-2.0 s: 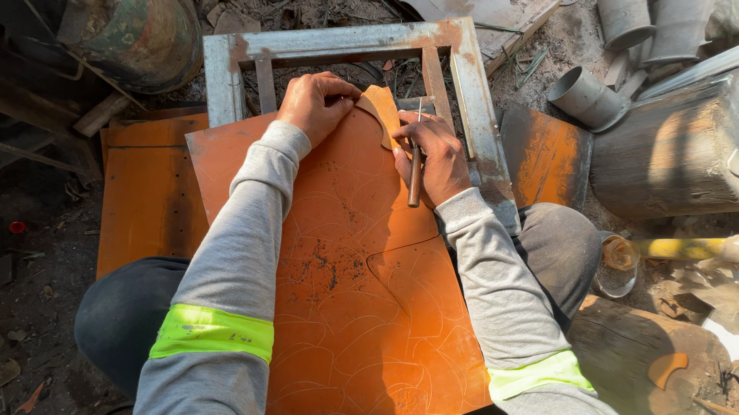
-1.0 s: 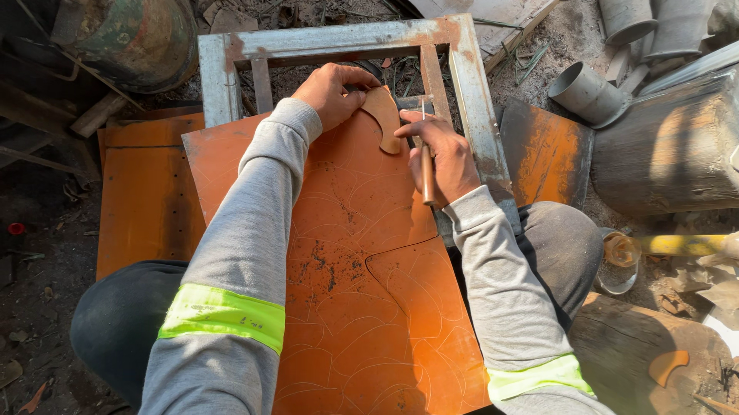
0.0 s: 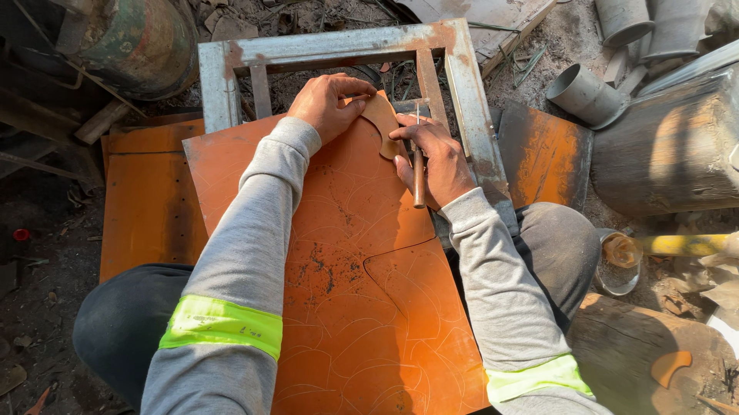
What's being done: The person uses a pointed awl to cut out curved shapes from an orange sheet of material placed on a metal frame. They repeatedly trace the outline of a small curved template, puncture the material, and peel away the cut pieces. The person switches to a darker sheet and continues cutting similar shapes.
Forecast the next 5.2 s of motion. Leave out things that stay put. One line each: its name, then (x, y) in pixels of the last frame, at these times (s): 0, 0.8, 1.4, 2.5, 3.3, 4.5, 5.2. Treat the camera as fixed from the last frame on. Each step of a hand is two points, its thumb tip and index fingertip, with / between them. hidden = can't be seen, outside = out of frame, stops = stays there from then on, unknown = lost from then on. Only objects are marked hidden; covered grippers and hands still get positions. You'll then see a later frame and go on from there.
right hand: (397, 156)/(397, 135) (397, 158)/(396, 136) (400, 148)/(395, 123) (408, 152)/(397, 118) (388, 157)/(395, 131) stops

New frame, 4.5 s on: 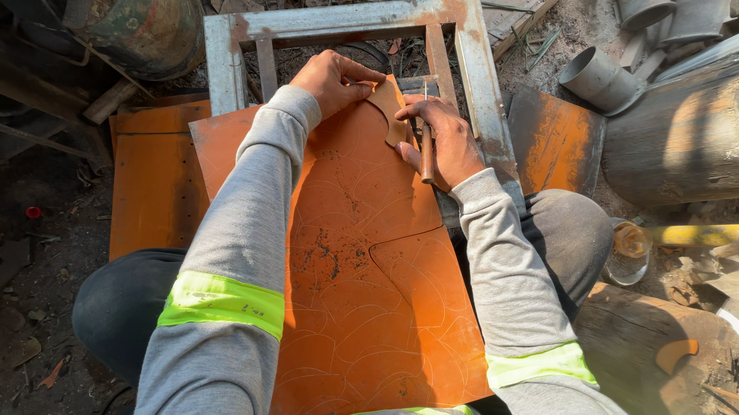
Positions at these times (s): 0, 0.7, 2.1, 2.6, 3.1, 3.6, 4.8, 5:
wooden-handled awl: (426, 139) (428, 136) (430, 137) (449, 109) (452, 113) (461, 116) (454, 100) (448, 113)
right hand: (400, 146)/(404, 118) (404, 148)/(405, 118) (403, 146)/(404, 113) (423, 109)/(406, 86) (429, 108)/(412, 91) (446, 102)/(427, 85) (438, 88)/(429, 89) (435, 99)/(428, 97)

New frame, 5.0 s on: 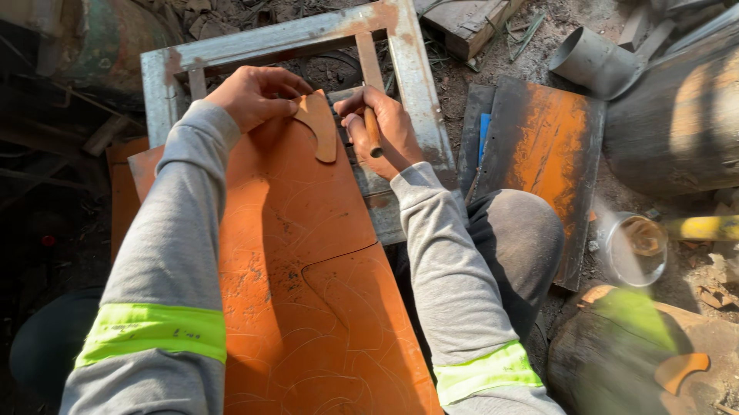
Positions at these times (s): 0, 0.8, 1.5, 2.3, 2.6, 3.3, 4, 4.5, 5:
small curved tan template: (320, 124) (321, 124) (322, 125) (326, 136) (330, 137) (330, 134) (330, 134) (330, 140) (334, 140)
wooden-handled awl: (371, 127) (352, 134) (350, 134) (345, 135) (408, 69) (366, 72) (366, 78) (394, 89) (393, 139)
left hand: (294, 107)/(308, 90) (297, 110)/(314, 91) (297, 109)/(315, 91) (323, 151)/(321, 128) (326, 153)/(321, 138) (330, 160)/(323, 129) (330, 160)/(324, 138) (330, 163)/(322, 143) (332, 161)/(323, 145)
right hand: (354, 115)/(346, 114) (327, 135)/(338, 115) (327, 137)/(337, 114) (324, 130)/(340, 114) (379, 56)/(357, 63) (337, 80)/(335, 85) (337, 77)/(334, 94) (370, 87)/(358, 100) (363, 130)/(355, 135)

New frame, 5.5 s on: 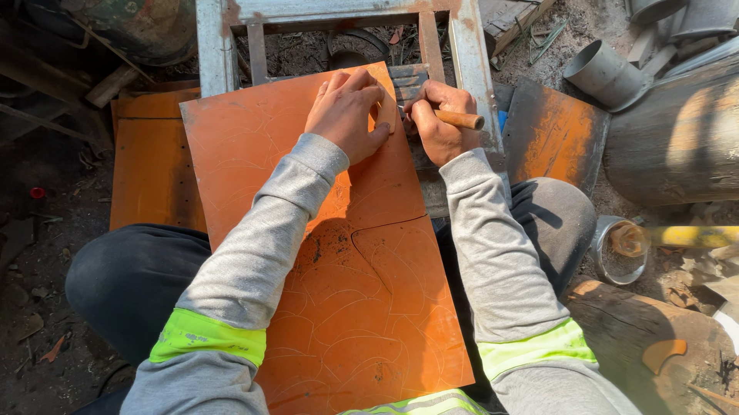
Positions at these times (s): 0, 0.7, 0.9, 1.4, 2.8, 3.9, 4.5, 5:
small curved tan template: (388, 107) (392, 110) (394, 109) (389, 107) (372, 80) (370, 80) (382, 109) (370, 103)
wooden-handled awl: (445, 116) (456, 149) (437, 153) (409, 173) (377, 11) (376, 14) (407, 24) (388, 43)
left hand: (388, 128)/(379, 108) (383, 118)/(378, 110) (384, 121)/(382, 111) (386, 124)/(378, 107) (409, 119)/(401, 106) (407, 119)/(396, 105) (395, 129)/(371, 84) (395, 132)/(347, 66)
right hand: (422, 101)/(412, 110) (425, 136)/(414, 138) (412, 138)/(403, 138) (388, 149)/(387, 146) (362, 32)/(368, 47) (364, 37)/(370, 46) (389, 49)/(395, 62) (374, 86)/(387, 88)

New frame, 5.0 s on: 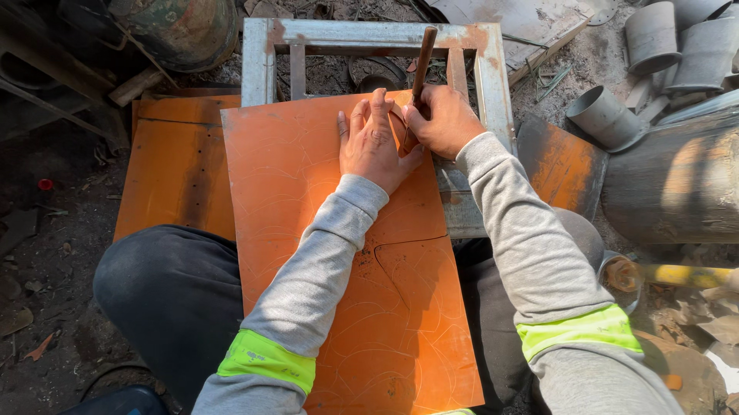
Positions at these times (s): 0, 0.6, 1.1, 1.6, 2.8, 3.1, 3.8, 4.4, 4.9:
large orange sheet with scribed curves: (346, 254) (346, 254) (346, 254) (346, 254) (350, 249) (343, 246) (343, 246) (327, 229) (175, 247)
small curved tan template: (398, 124) (398, 126) (398, 125) (399, 127) (287, 214) (246, 207) (239, 221) (184, 209) (6, 281)
wooden-handled awl: (421, 71) (417, 56) (420, 76) (408, 73) (463, 245) (463, 283) (473, 290) (456, 283) (439, 233)
left hand: (418, 153)/(381, 89) (420, 150)/(381, 94) (421, 150)/(382, 97) (420, 151)/(381, 95) (302, 228)/(276, 195) (258, 223)/(238, 215) (251, 232)/(239, 236) (205, 231)/(207, 235) unknown
right hand: (405, 109)/(415, 112) (403, 91)/(410, 94) (406, 113)/(407, 114) (401, 99)/(402, 97) (452, 216)/(442, 209) (451, 254)/(446, 246) (449, 264)/(442, 259) (429, 257)/(420, 252) (402, 203)/(388, 200)

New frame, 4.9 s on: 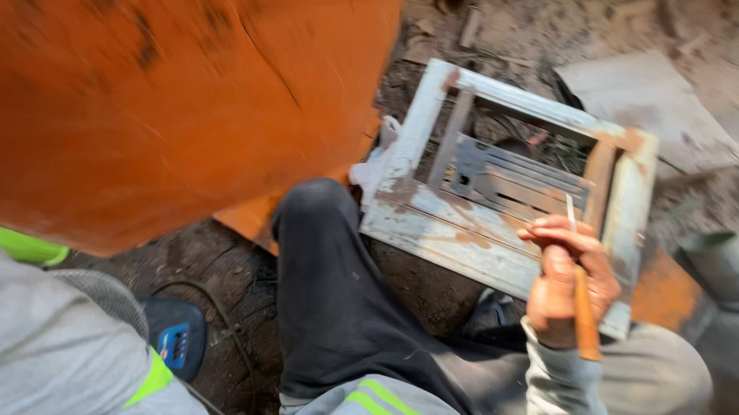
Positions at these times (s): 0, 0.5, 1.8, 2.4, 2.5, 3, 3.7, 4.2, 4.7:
large orange sheet with scribed curves: (320, 194) (170, 134) hidden hidden hidden hidden hidden hidden hidden
small curved tan template: (224, 160) (48, 149) (377, 192) (496, 239) (498, 236) (498, 210) (482, 213) hidden hidden
wooden-handled awl: (581, 288) (555, 283) (542, 252) (502, 237) (503, 229) (509, 193) (489, 186) (471, 181) (362, 121)
dark sheet with orange patch: (667, 294) (667, 294) (667, 294) (667, 294) (667, 294) (634, 322) (653, 345) outside (585, 229)
right hand: (554, 247)/(542, 239) (527, 254)/(516, 250) (529, 266)/(526, 272) (497, 246)/(512, 234) (509, 247)/(524, 234) (611, 385)/(603, 388) (642, 391)/(633, 386) outside (560, 330)/(567, 282)

